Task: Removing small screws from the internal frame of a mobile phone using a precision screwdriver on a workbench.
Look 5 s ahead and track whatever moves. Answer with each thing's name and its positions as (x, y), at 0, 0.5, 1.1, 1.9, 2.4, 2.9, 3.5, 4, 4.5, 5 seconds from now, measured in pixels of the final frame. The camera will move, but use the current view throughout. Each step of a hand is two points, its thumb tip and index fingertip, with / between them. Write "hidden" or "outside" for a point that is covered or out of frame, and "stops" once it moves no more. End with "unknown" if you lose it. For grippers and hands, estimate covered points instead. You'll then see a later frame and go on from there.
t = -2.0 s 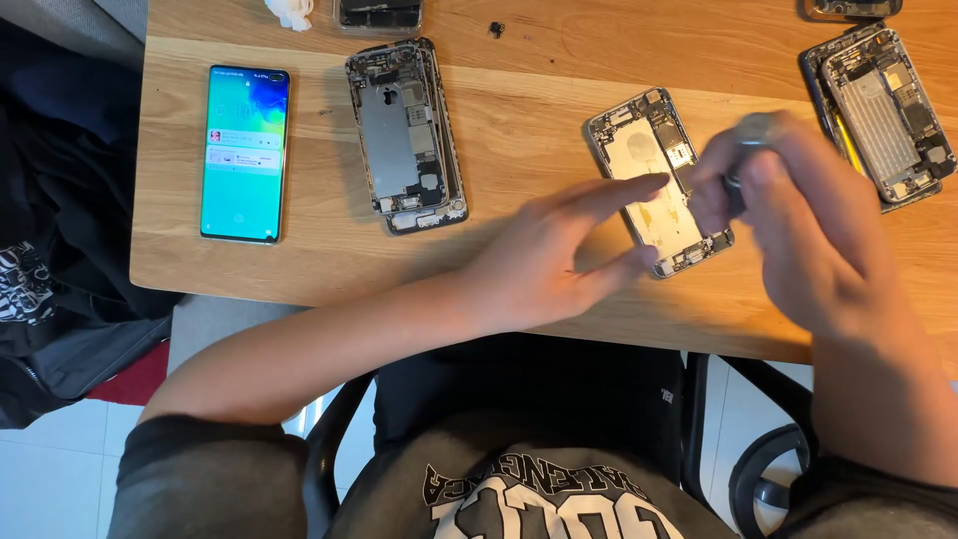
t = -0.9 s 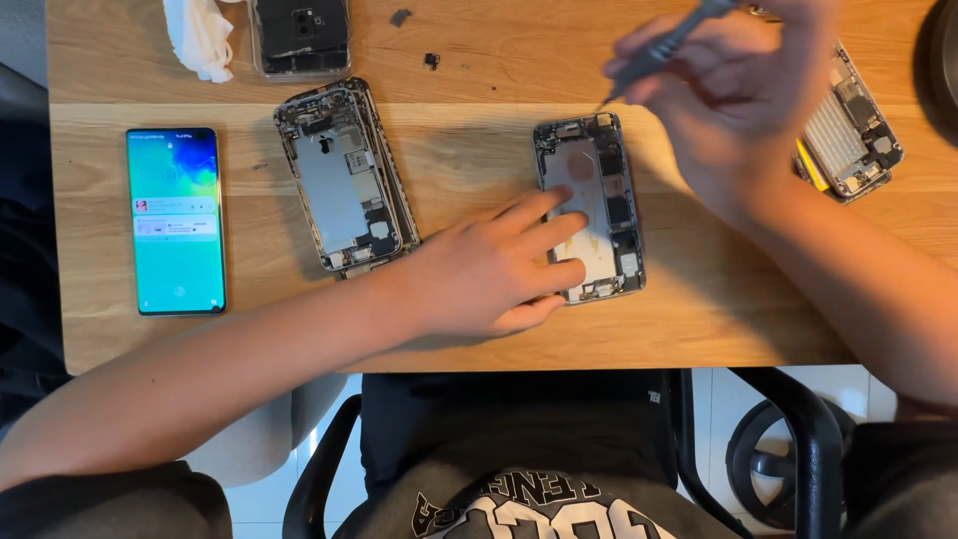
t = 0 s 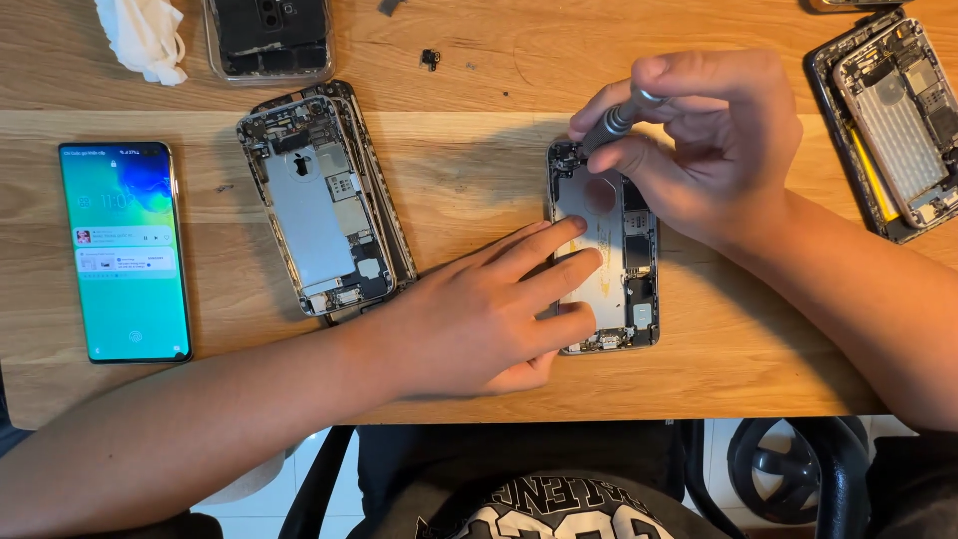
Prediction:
silver precision screwdriver: (614, 123) (622, 122) (614, 128) (614, 125) (619, 126) (608, 129) (618, 127) (621, 128) (612, 122) (637, 143)
left hand: (547, 327)/(555, 323) (555, 323)/(562, 320) (564, 324)/(553, 284) (566, 298)/(547, 276) (567, 293)/(545, 274) (565, 299)/(553, 268) (566, 297)/(553, 270) (568, 292)/(553, 271) (574, 268)/(549, 250) (582, 223)/(553, 224)
right hand: (598, 139)/(661, 85) (629, 123)/(676, 82) (629, 133)/(666, 99) (595, 168)/(674, 79) (628, 120)/(668, 96) (610, 164)/(652, 91) (611, 161)/(670, 86) (627, 139)/(674, 97) (592, 145)/(652, 82) (640, 169)/(703, 70)

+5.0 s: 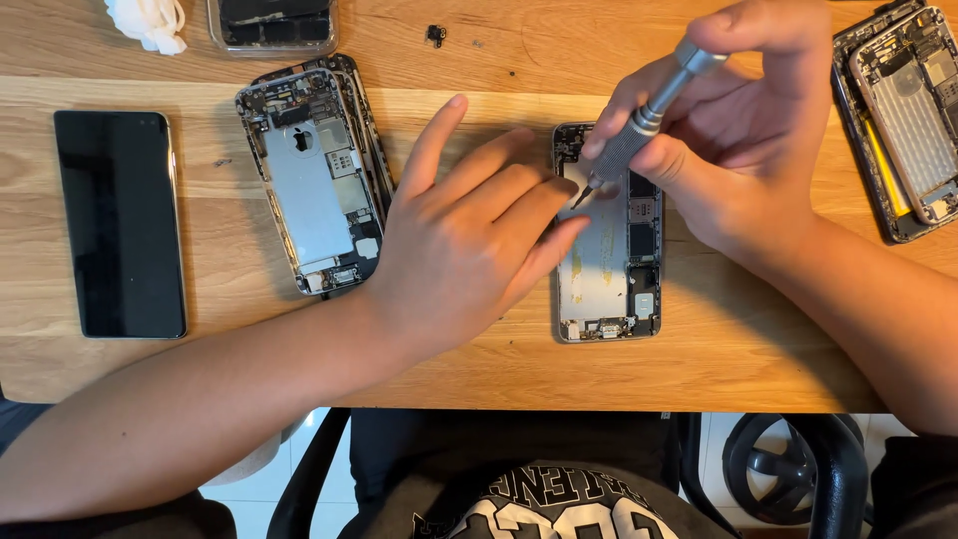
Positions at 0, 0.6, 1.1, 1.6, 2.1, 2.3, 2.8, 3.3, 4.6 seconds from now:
silver precision screwdriver: (641, 126) (617, 94) (613, 103) (596, 122) (621, 107) (617, 104) (615, 104) (610, 101) (666, 50)
left hand: (582, 209)/(552, 209) (606, 222)/(582, 202) (567, 258)/(557, 246) (560, 259)/(548, 253) (563, 259)/(551, 253) (564, 259)/(552, 253) (564, 257)/(550, 257) (561, 255)/(543, 256) (587, 204)/(569, 213)
right hand: (643, 153)/(711, 49) (614, 119)/(669, 43) (607, 116)/(666, 58) (618, 123)/(630, 97) (603, 138)/(687, 72) (622, 123)/(676, 64) (632, 107)/(664, 65) (598, 127)/(660, 60) (675, 58)/outside

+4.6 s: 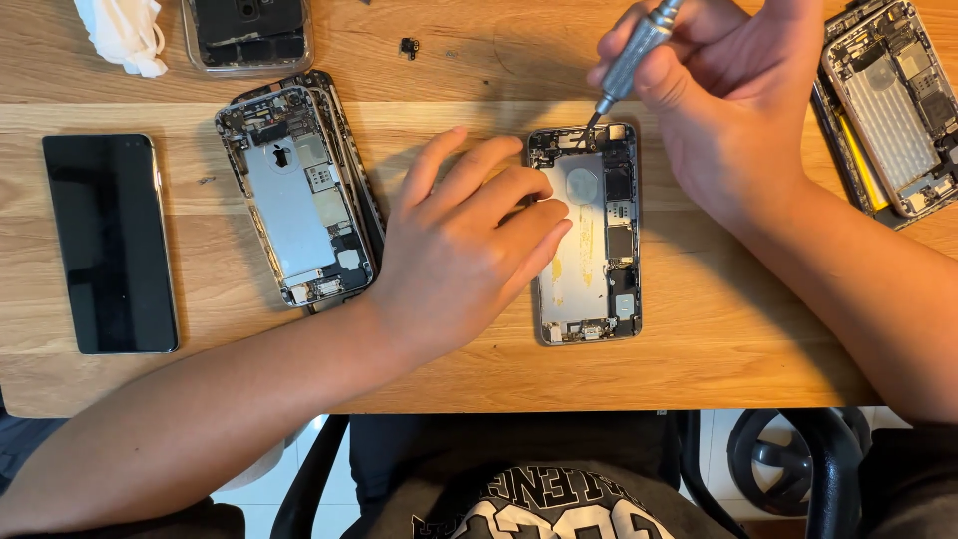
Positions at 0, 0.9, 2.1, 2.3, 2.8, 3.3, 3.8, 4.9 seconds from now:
silver precision screwdriver: (632, 57) (577, 95) (645, 88) (645, 88) (695, 108) (682, 114) (679, 107) (682, 88)
left hand: (561, 210)/(543, 220) (524, 270)/(529, 272) (526, 291)/(524, 268) (528, 303)/(525, 268) (552, 341)/(520, 288) stops
right hand: (642, 64)/outside (565, 118)/(619, 55) (633, 99)/(703, 41) (630, 102)/(707, 41) (683, 119)/(779, 64) (670, 123)/(749, 77) (667, 111)/(751, 70) (664, 89)/(751, 53)

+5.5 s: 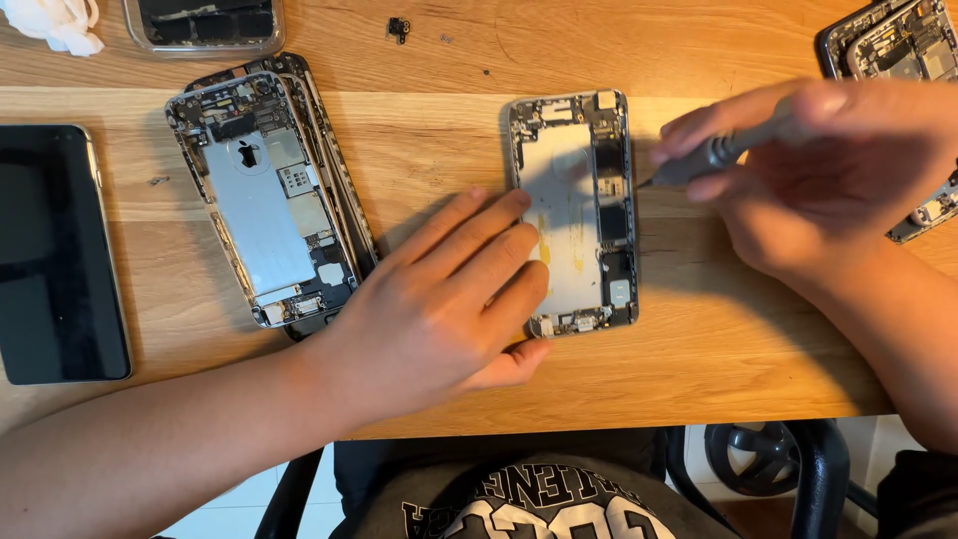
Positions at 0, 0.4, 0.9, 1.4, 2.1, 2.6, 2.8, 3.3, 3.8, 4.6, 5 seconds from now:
silver precision screwdriver: (716, 154) (682, 161) (679, 182) (687, 165) (675, 183) (680, 157) (686, 161) (694, 147) (693, 219) (672, 212) (674, 219)
open phone frame with yellow glue marks: (573, 213) (569, 200) (571, 198) (574, 198) (574, 196) (573, 198) (575, 197) (573, 199) (577, 198) (577, 198) (570, 192)
left hand: (550, 333)/(523, 274) (540, 315)/(521, 263) (541, 314)/(521, 261) (542, 314)/(526, 254) (545, 310)/(522, 261) (545, 308)/(516, 261) (544, 309)/(520, 263) (552, 313)/(515, 265) (594, 262)/(576, 260) (554, 212)/(536, 233) (546, 249)/(530, 253)
right hand: (732, 145)/(808, 83) (687, 171)/(735, 123) (663, 219)/(739, 164) (672, 178)/(745, 119) (693, 181)/(707, 160) (643, 186)/(755, 114) (683, 203)/(770, 127) (734, 156)/(779, 101) (670, 234)/(820, 183) (696, 229)/(709, 185) (681, 229)/(699, 213)

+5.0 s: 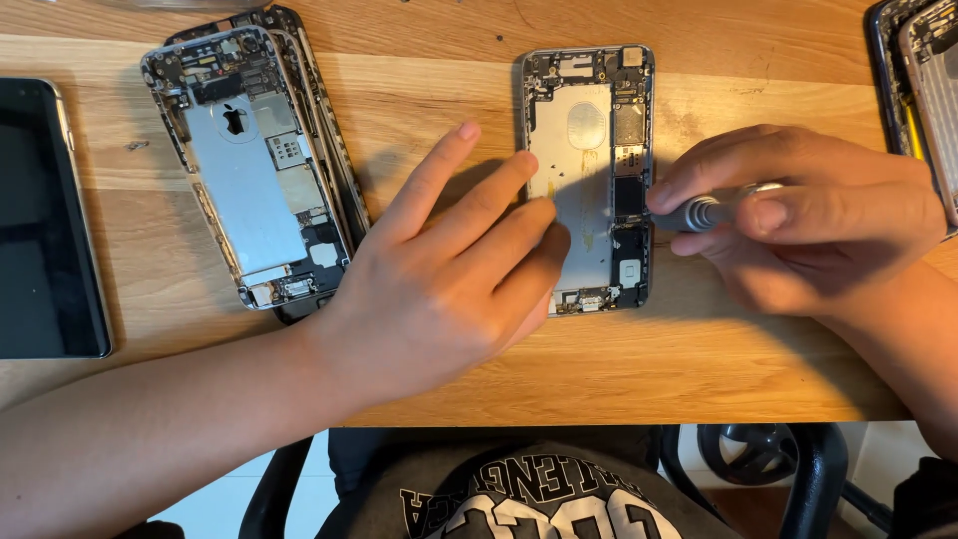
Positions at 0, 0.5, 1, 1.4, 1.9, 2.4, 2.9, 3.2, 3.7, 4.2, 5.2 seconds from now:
silver precision screwdriver: (698, 214) (715, 211) (718, 214) (710, 210) (699, 204) (751, 198) (728, 197) (723, 230) (693, 241) (693, 265) (683, 250)
left hand: (557, 240)/(539, 244) (547, 221)/(525, 225) (560, 247)/(543, 207) (573, 281)/(535, 301) (558, 260)/(539, 286) (614, 275)/(589, 246) (593, 214)/(600, 219) (599, 231)/(576, 242) (573, 240)/(611, 225) (532, 242)/(598, 237) (557, 248)/(631, 226)
right hand: (703, 224)/(728, 209) (688, 249)/(781, 183) (739, 210)/(761, 198) (680, 263)/(812, 193) (726, 222)/(750, 184) (720, 229)/(891, 142) (698, 220)/(856, 143) (718, 237)/(842, 201) (698, 249)/(761, 233) (727, 289)/(654, 262) (673, 303)/(748, 247)

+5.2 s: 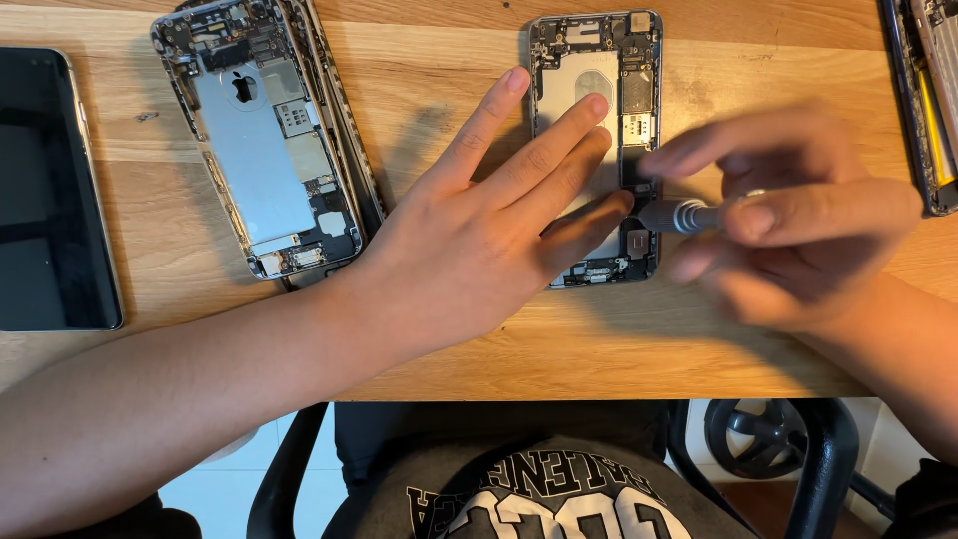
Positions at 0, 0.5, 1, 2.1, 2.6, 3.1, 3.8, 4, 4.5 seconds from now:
silver precision screwdriver: (686, 216) (686, 213) (689, 214) (669, 201) (710, 215) (710, 206) (679, 256) (671, 263) (679, 275)
left hand: (560, 223)/(634, 197) (569, 220)/(644, 189) (568, 212)/(647, 183) (594, 181)/(562, 193) (621, 247)/(598, 249) (579, 164)/(599, 150) (570, 245)/(528, 273) (574, 246)/(525, 270) (573, 246)/(542, 263)
right hand: (677, 271)/(752, 207) (710, 223)/(752, 204) (713, 229)/(736, 207) (653, 218)/(721, 157) (704, 240)/(833, 162) (693, 248)/(807, 153) (691, 294)/(717, 246) (685, 306)/(697, 266) (728, 292)/(647, 264)

